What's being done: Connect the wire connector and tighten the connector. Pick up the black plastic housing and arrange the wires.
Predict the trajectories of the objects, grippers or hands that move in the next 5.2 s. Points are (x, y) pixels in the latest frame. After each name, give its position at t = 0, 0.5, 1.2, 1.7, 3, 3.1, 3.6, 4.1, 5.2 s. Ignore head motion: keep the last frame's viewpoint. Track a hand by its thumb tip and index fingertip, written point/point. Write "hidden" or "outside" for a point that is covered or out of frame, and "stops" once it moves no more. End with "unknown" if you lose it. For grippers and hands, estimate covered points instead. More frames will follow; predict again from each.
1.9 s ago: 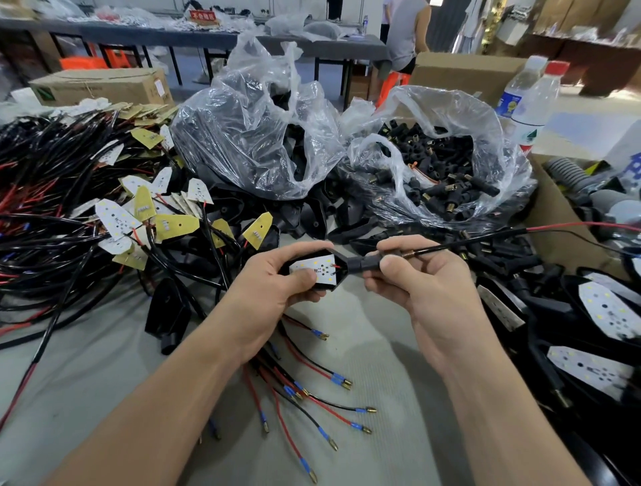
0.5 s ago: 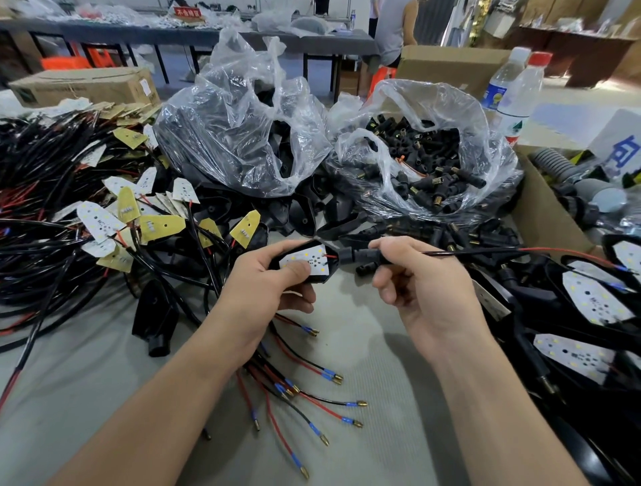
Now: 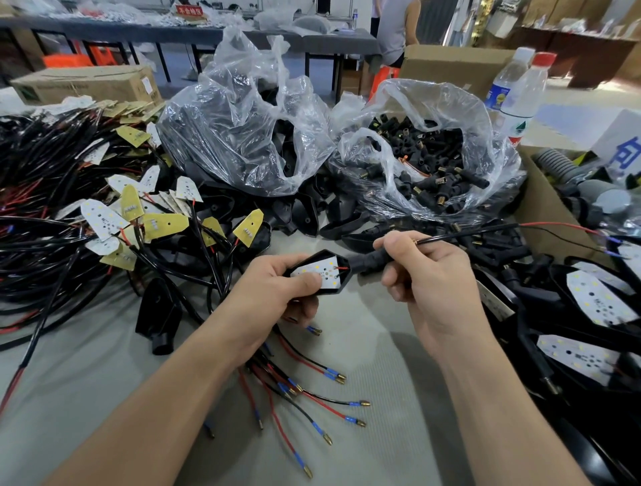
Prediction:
assembled black lamp with LED board and cable: (325, 272) (323, 276) (329, 269) (419, 298) (612, 278) stops
yellow-backed LED board with cable: (248, 227) (248, 227) (248, 227) (248, 227) (248, 227) (248, 228) (269, 243) (329, 208) (417, 199)
left hand: (321, 278)/(333, 277) (317, 283)/(335, 280) (330, 275)/(344, 277) (408, 303)/(414, 321) (344, 308)/(345, 301) (300, 278)/(294, 272) (236, 257)/(241, 243) (298, 236)/(307, 219) (333, 246)/(345, 219)
right hand: (385, 234)/(376, 247) (361, 248)/(353, 257) (356, 242)/(350, 250) (535, 390)/(538, 275) (345, 354)/(324, 292) (305, 320)/(293, 271) (284, 297)/(273, 292) (277, 289)/(265, 284) (387, 237)/(378, 258)

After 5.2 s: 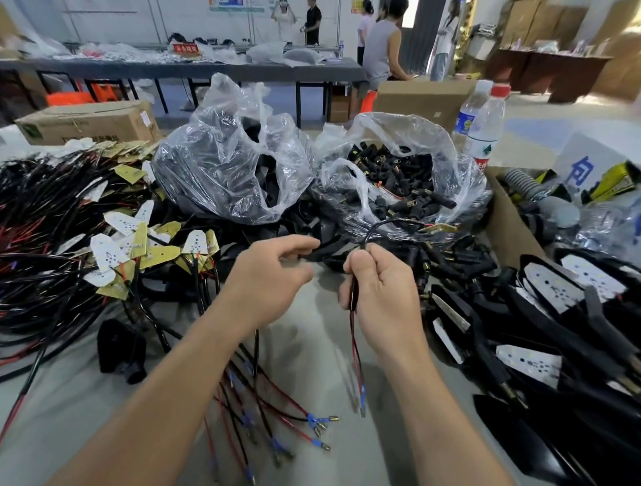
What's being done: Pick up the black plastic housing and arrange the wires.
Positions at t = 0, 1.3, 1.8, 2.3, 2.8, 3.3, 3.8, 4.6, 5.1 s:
yellow-backed LED board with cable: (386, 222) (421, 216) (389, 254) (398, 256) (406, 245) (403, 249) (404, 270) (387, 273) (387, 276)
black plastic housing: hidden (316, 322) (319, 324) (332, 329) (319, 307) (318, 287) (308, 284) (301, 278) (307, 303)
left hand: (310, 268)/(321, 243) (289, 328)/(296, 319) (308, 302)/(320, 278) (318, 317)/(340, 297) (315, 307)/(335, 273) (321, 311)/(329, 270) (320, 302)/(321, 260) (296, 274)/(306, 256) unknown
right hand: (358, 258)/(350, 278) (375, 247)/(368, 253) (332, 283)/(343, 268) (336, 277)/(338, 274) (348, 269)/(352, 264) (345, 269)/(342, 266) (335, 280)/(333, 275) (298, 297)/(298, 279) (295, 315)/(306, 264)

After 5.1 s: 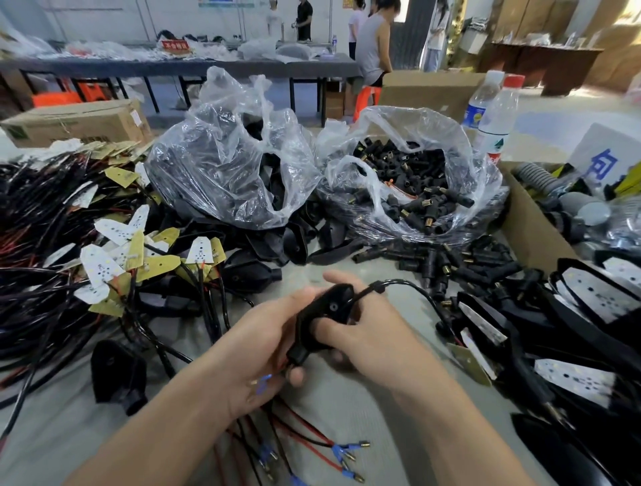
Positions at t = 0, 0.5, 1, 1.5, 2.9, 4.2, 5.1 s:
yellow-backed LED board with cable: (411, 285) (323, 227) (279, 250) (207, 218) (237, 244) (294, 283) (302, 306)
black plastic housing: (322, 316) (272, 296) (251, 266) (220, 276) (253, 276) (291, 288) (300, 308)
right hand: (311, 331)/(319, 272) (281, 343)/(289, 303) (286, 381)/(287, 393) (381, 435)/(389, 428) (299, 311)/(293, 324) (286, 307)/(312, 264) (378, 260)/(356, 256)

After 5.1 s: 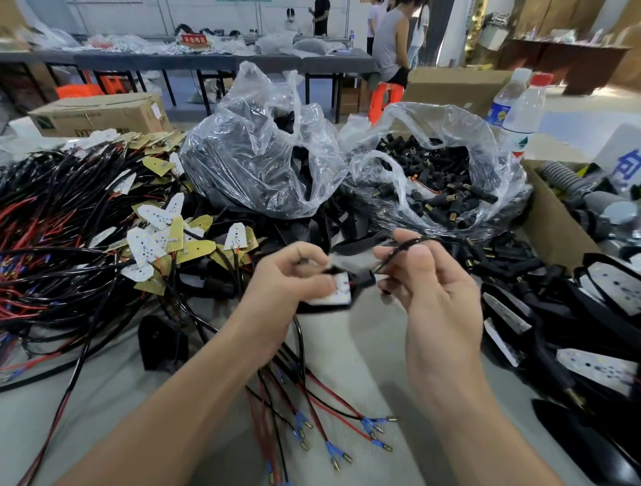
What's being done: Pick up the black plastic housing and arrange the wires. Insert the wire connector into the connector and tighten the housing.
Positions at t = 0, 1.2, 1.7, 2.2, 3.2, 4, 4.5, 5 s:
yellow-backed LED board with cable: (335, 290) (376, 418) (460, 452) (439, 446) (442, 458) (445, 463) (448, 470) (448, 471)
black plastic housing: (330, 293) (378, 415) (447, 437) (438, 450) stops
black connector with brass tip: (396, 277) (396, 277) (396, 277) (396, 277) (393, 270) (375, 285) (384, 278) (375, 281)
left hand: (337, 288)/(329, 269) (401, 398)/(383, 374) (305, 251)/(325, 260) (321, 272)/(336, 266) (339, 292)/(353, 273) (353, 293)/(357, 293) (342, 302)/(349, 305) (346, 304)/(349, 305)
right hand: (409, 248)/(388, 244) (391, 267)/(381, 249) (346, 347)/(338, 364) (410, 280)/(400, 254) (397, 275)/(395, 263) (380, 286)/(383, 271) (387, 285)/(393, 266) (390, 271)/(378, 263)

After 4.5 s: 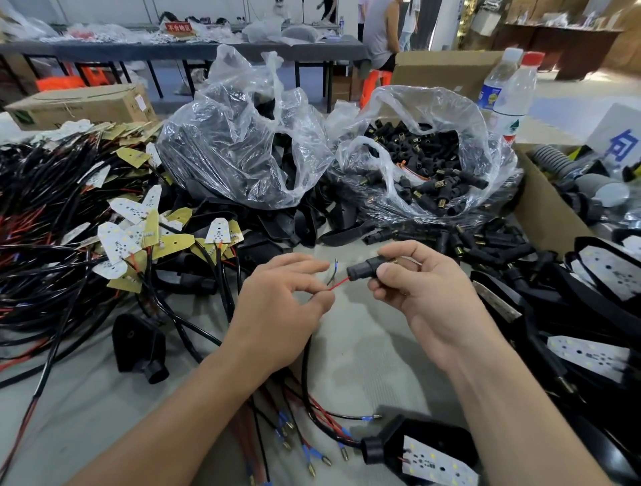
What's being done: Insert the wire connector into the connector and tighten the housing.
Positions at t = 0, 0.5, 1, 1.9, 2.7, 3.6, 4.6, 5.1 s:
yellow-backed LED board with cable: (436, 464) (435, 465) (427, 466) (403, 462) (307, 363) (300, 366) stops
black connector with brass tip: (367, 269) (355, 271) (333, 290) (322, 280) (308, 276) (313, 272) (310, 268) (317, 270)
left hand: (327, 294)/(334, 297) (331, 297)/(334, 297) (333, 299)/(346, 276) (335, 288)/(341, 281) (309, 270)/(315, 264) (312, 265)/(318, 258) (311, 259)/(312, 256) (318, 264)/(320, 254)
right hand: (373, 276)/(378, 255) (375, 261)/(362, 253) (384, 257)/(371, 254) (380, 264)/(377, 278) (350, 273)/(344, 253) (338, 296)/(332, 303) (348, 280)/(340, 296) (333, 275)/(336, 296)

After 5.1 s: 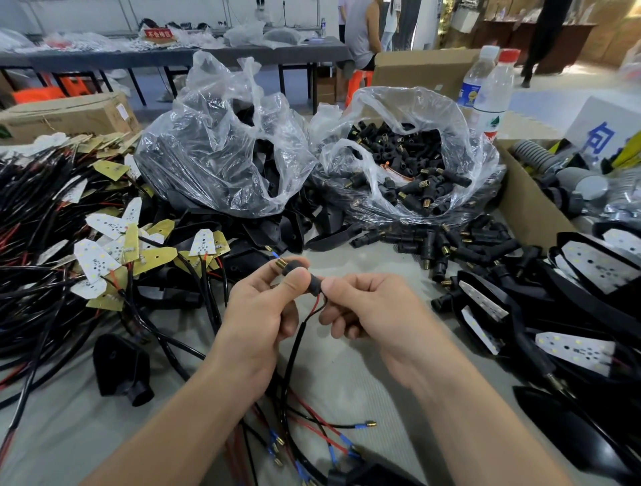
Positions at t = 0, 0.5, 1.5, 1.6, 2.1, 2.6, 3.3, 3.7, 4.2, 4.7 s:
yellow-backed LED board with cable: (288, 376) (292, 378) (289, 376) (290, 377) (315, 378) (293, 407) (263, 326) (421, 447) (336, 316) (366, 209)
black plastic housing: (369, 476) (369, 476) (369, 476) (369, 476) (369, 476) (369, 476) (369, 476) (404, 451) (326, 312) (313, 308)
black connector with brass tip: (304, 279) (307, 277) (301, 274) (301, 273) (311, 285) (293, 327) (280, 390) (325, 367) (380, 240) (336, 264)
left hand: (305, 273)/(307, 262) (305, 268)/(312, 259) (297, 268)/(304, 261) (295, 267)/(304, 261) (299, 263)/(316, 264) (283, 251)/(310, 268) (220, 241)/(243, 242) (201, 234)/(226, 233) (340, 294)/(354, 279) (329, 337)/(347, 298)
right hand: (321, 283)/(325, 304) (321, 306)/(321, 310) (304, 304)/(309, 320) (305, 303)/(305, 320) (323, 274)/(317, 293) (296, 340)/(304, 357) (290, 414)/(276, 419) (338, 392)/(335, 395) (360, 258)/(359, 256) (327, 280)/(329, 281)

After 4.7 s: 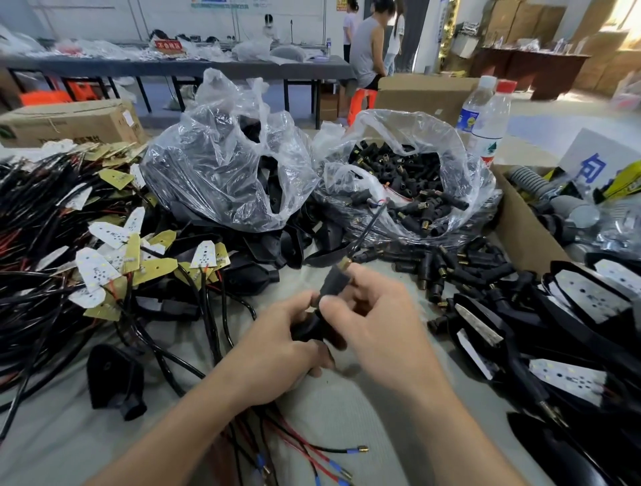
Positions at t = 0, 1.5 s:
yellow-backed LED board with cable: (366, 230) (283, 407)
black plastic housing: (312, 329) (282, 386)
black connector with brass tip: (335, 283) (297, 305)
left hand: (325, 355)/(345, 316) (317, 372)/(323, 356)
right hand: (326, 298)/(327, 300) (291, 331)/(274, 329)

